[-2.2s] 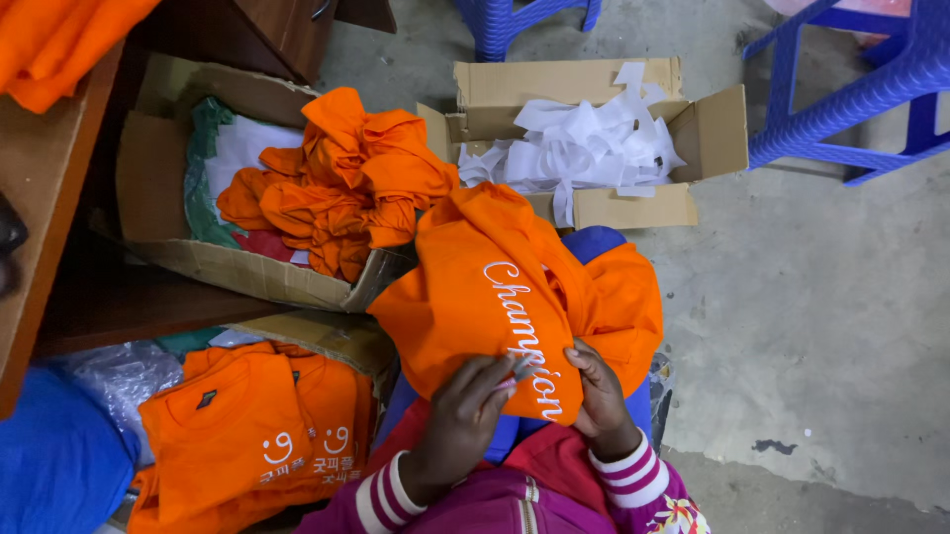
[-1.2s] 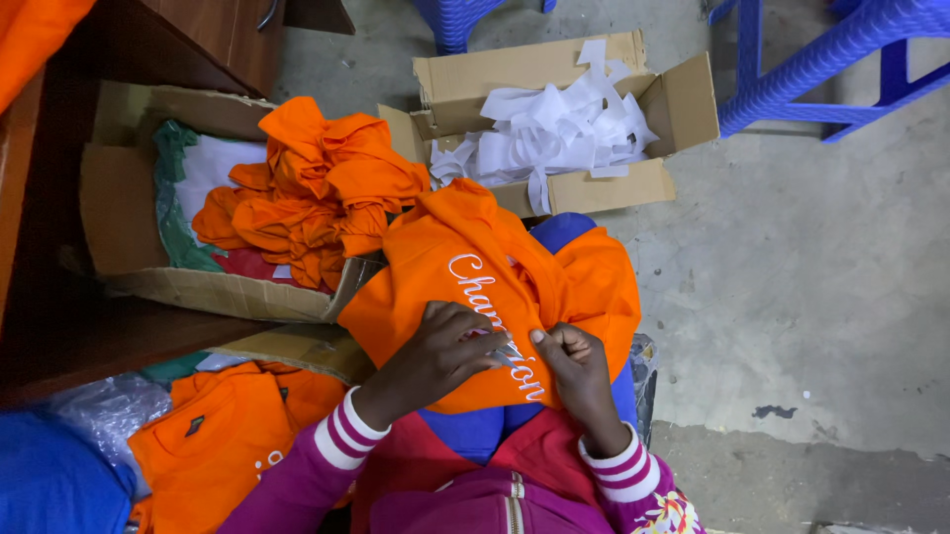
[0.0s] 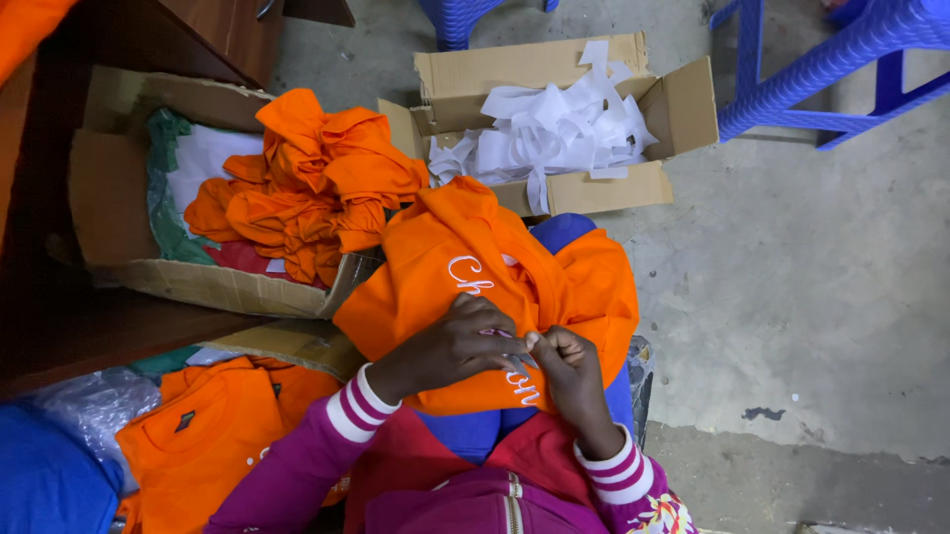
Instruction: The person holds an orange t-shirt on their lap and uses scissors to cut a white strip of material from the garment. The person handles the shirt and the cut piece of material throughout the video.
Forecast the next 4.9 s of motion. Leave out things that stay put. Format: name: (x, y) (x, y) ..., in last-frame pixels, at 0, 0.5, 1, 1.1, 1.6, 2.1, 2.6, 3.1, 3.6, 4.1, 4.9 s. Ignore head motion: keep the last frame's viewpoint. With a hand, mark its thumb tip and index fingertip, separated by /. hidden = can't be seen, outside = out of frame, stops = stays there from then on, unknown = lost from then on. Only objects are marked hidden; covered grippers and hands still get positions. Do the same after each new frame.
small pink thread snips: (514, 350) (504, 345) (503, 344) (503, 346) (508, 356) (511, 351) (515, 352) (513, 348) (420, 338) hidden hidden
orange Champion t-shirt: (487, 297) (487, 297) (484, 298) (481, 299) (477, 300) (483, 298) (477, 300) (463, 305) (447, 340) (506, 317) (374, 350)
left hand: (517, 379)/(524, 364) (508, 370)/(513, 353) (507, 369)/(512, 356) (508, 370)/(512, 357) (511, 370)/(509, 361) (515, 370)/(520, 355) (519, 363)/(518, 360) (512, 357)/(517, 347) (452, 337)/(440, 307) (359, 250)/(374, 249) (320, 186)/(328, 174)
right hand: (530, 339)/(548, 374) (538, 339)/(556, 374) (540, 338)/(558, 374) (539, 339)/(557, 375) (534, 342)/(554, 374) (535, 342)/(556, 374) (537, 342)/(557, 374) (545, 340)/(564, 373) (661, 333)/(643, 326) (699, 357)/(694, 354) (575, 343)/(564, 342)

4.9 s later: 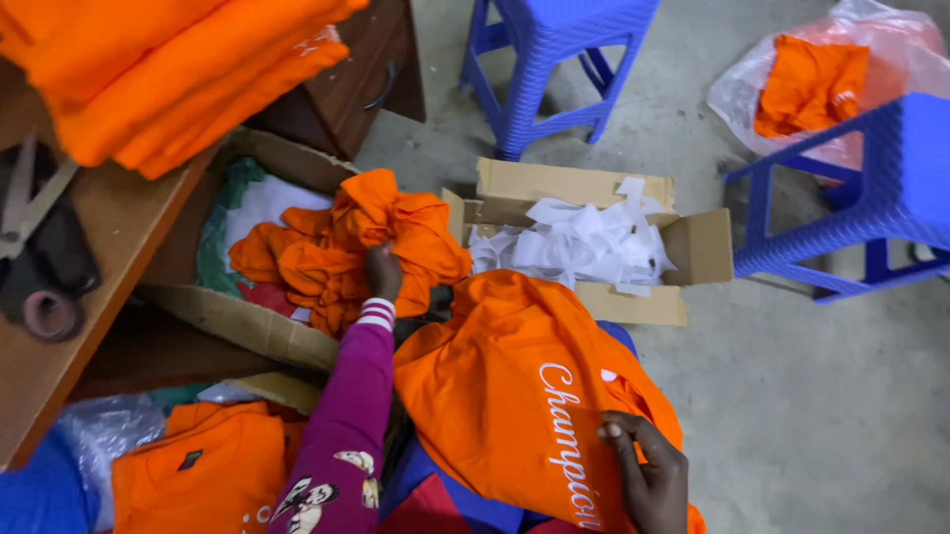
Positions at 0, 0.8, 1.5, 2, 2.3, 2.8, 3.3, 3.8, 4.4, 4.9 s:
small pink thread snips: hidden hidden (419, 310) (459, 360) (487, 394) (542, 461) (566, 443) stops
orange Champion t-shirt: (534, 400) outside outside hidden hidden hidden hidden hidden hidden hidden
orange Champion t-shirt: (393, 237) (495, 354) (565, 378) (565, 405) (558, 412) (564, 415) (571, 406) stops
left hand: (389, 249)/(397, 240) (615, 485)/(637, 476) (454, 332)/(451, 329) (556, 337)/(576, 323) (554, 475)/(571, 462) (548, 480)/(563, 437) (559, 463)/(592, 458) (569, 479)/(587, 454) stops
right hand: (617, 435)/(604, 433) (623, 360)/(607, 380) (672, 428)/(713, 441) (618, 429)/(606, 405) (618, 522)/(593, 481) (613, 455)/(580, 434) (620, 479)/(579, 452) (591, 466)/(579, 455) stops

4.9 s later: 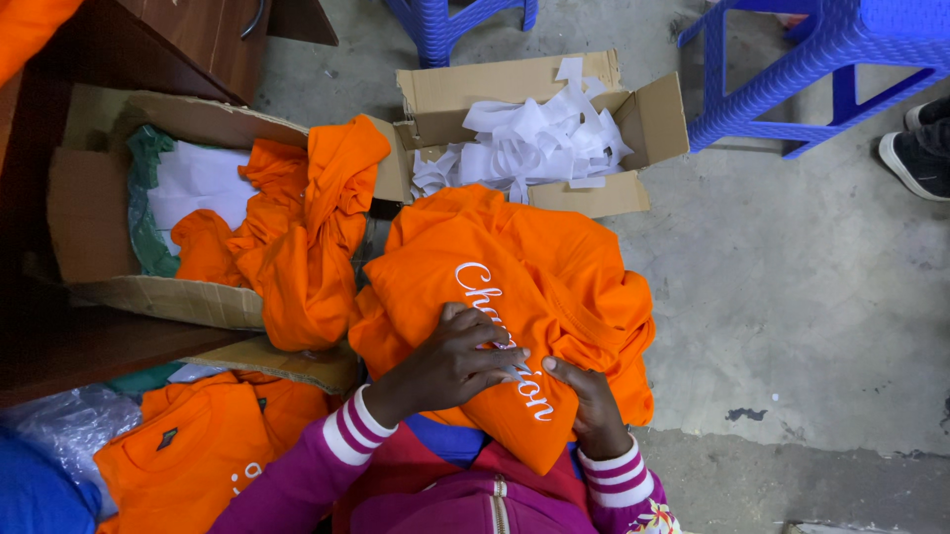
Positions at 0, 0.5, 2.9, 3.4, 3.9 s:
small pink thread snips: (508, 357) (513, 363) hidden (321, 338) hidden
orange Champion t-shirt: (503, 313) (504, 312) (506, 273) stops
orange Champion t-shirt: (309, 276) (309, 276) (489, 367) (490, 362) (462, 242)
left hand: (517, 387)/(529, 363) (519, 381)/(527, 367) (413, 433)/(422, 428) (356, 329)/(355, 335) (526, 355)/(556, 356)

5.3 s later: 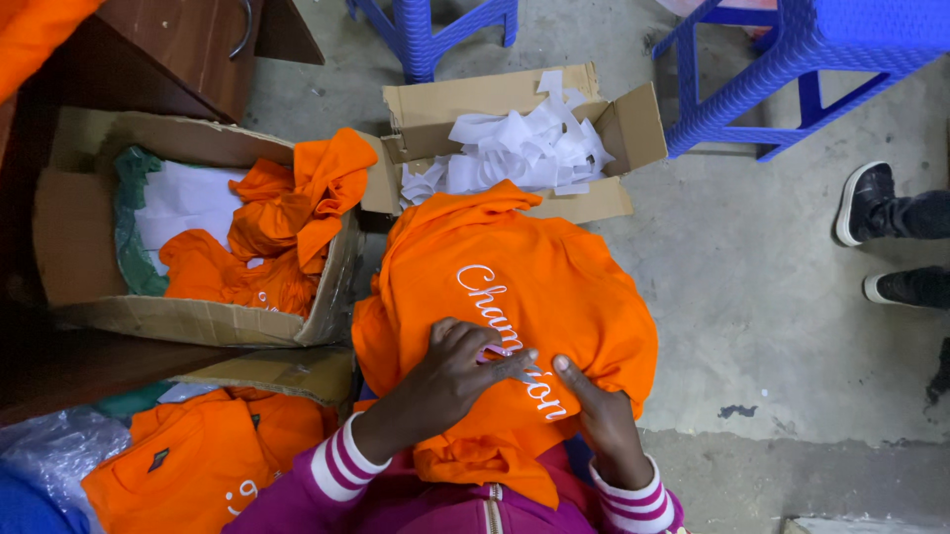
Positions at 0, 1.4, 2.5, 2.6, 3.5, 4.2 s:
left hand: (496, 381)/(533, 362) (521, 388)/(533, 363) (516, 377)/(530, 358) (519, 380)/(533, 360) stops
right hand: (564, 381)/(560, 361) (555, 369)/(552, 366) (546, 374)/(544, 374) stops

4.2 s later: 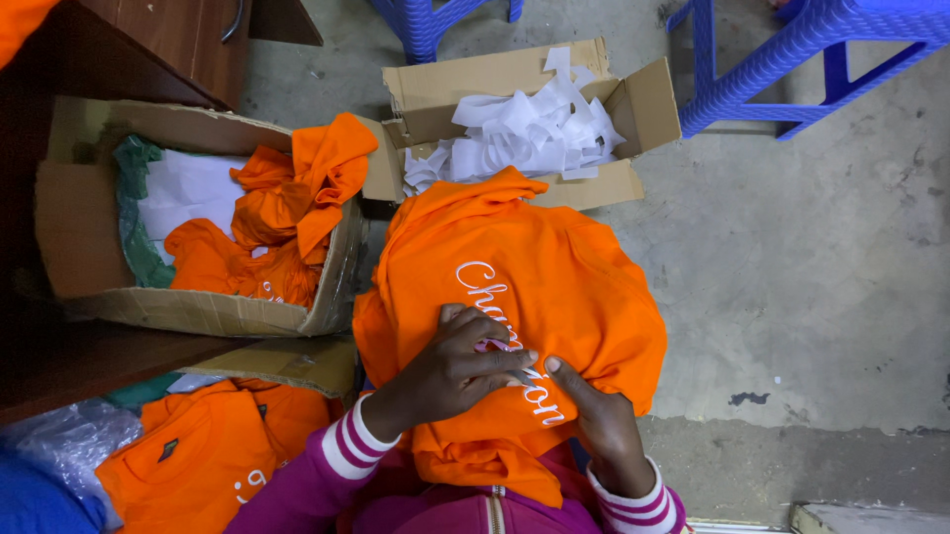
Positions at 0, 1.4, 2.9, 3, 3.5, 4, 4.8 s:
small pink thread snips: (508, 356) (507, 356) (515, 355) (508, 355) (259, 254) (252, 258) (234, 271)
orange Champion t-shirt: (511, 320) (508, 319) (488, 327) (480, 328) (542, 371) stops
orange Champion t-shirt: hidden (280, 208) (280, 208) (280, 208) (266, 213) (379, 311) (373, 294)
left hand: (522, 388)/(532, 367) (521, 382)/(531, 366) (524, 379)/(534, 353) (503, 361)/(513, 343) (284, 234)/(278, 240) (574, 463)/(583, 457) (307, 264)/(297, 266)
right hand: (553, 372)/(548, 372) (553, 372)/(548, 373) (572, 372)/(585, 362) (573, 372)/(614, 332) (603, 362)/(613, 335) (530, 315)/(541, 308) (466, 375)/(451, 379)

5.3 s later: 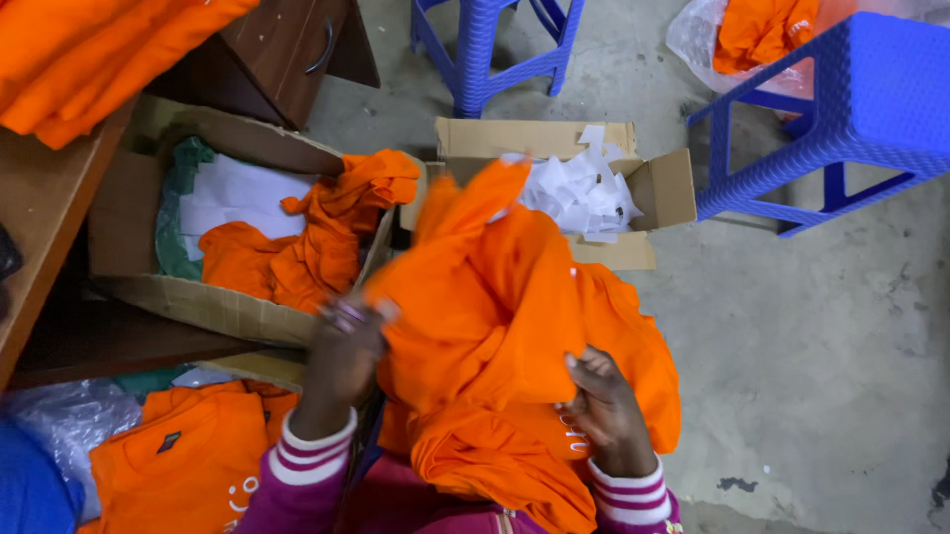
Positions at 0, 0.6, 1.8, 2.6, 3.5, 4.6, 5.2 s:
small pink thread snips: (341, 313) hidden (270, 289) hidden (553, 341) (553, 408) (553, 411)
orange Champion t-shirt: (482, 304) (467, 318) (442, 303) (514, 330) (513, 336) (522, 341) (522, 341)
left hand: (396, 328)/(398, 321) (410, 346)/(413, 333) (359, 319)/(340, 311) (507, 365)/(514, 360) (549, 371)/(556, 327) (554, 433)/(554, 392) (554, 433)/(555, 391)
right hand: (562, 366)/(564, 372) (537, 362)/(520, 357) (532, 342)/(525, 330) (592, 368)/(582, 377) (578, 377)/(576, 349) (587, 387)/(579, 371) (587, 389)/(579, 374)

